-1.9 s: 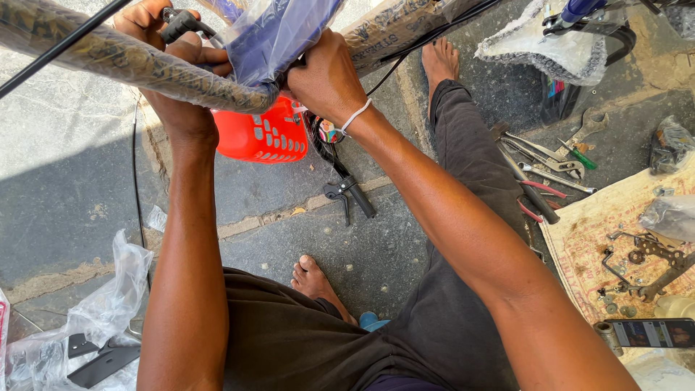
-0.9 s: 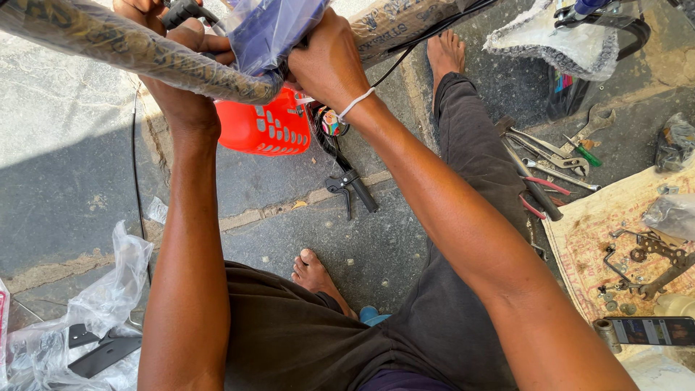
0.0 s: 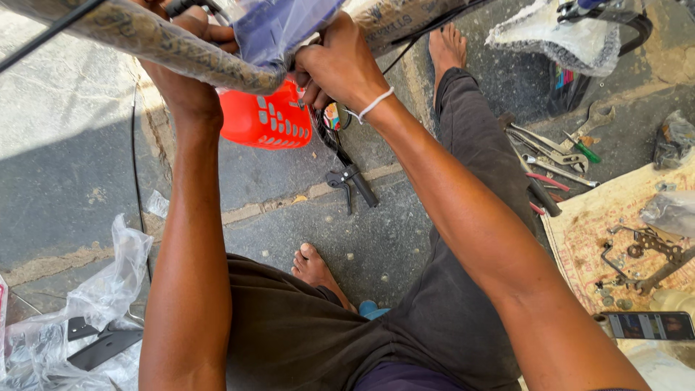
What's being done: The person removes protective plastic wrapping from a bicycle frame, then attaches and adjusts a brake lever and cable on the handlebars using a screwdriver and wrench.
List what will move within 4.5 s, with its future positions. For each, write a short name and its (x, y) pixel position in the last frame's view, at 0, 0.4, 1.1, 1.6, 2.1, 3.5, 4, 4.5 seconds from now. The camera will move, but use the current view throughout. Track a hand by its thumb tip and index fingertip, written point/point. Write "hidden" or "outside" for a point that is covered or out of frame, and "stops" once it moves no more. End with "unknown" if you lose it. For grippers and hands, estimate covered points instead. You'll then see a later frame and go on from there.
small silver wrench: hidden hidden hidden hidden hidden (448, 195) (434, 200) (307, 76)
left hand: (196, 18)/(188, 3) (191, 18)/outside (193, 20)/(183, 2) (195, 18)/(207, 25) (191, 25)/(211, 33) unknown
right hand: (306, 48)/(302, 60) (307, 42)/(306, 43) (302, 49)/(297, 57) (300, 42)/(303, 54) (298, 48)/(291, 59) (468, 205)/(476, 194) (424, 205)/(429, 205) (325, 78)/(317, 87)

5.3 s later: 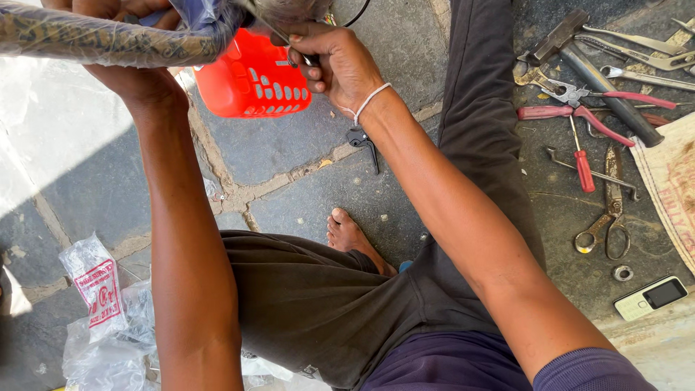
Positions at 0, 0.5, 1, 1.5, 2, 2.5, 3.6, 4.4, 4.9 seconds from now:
small silver wrench: (285, 41) (277, 34) (259, 39) (249, 49) (280, 30) (277, 38) (281, 30) (290, 49) (283, 34)
left hand: outside (118, 3)/outside outside outside outside outside (136, 5)/outside outside outside
right hand: (296, 40)/(283, 35) (285, 44)/(267, 39) (272, 43)/(258, 49) (263, 36)/(248, 49) (294, 37)/(285, 45) (290, 45)/(275, 42) (284, 36)/(267, 38) (283, 36)/(278, 42) (294, 41)/(289, 48)

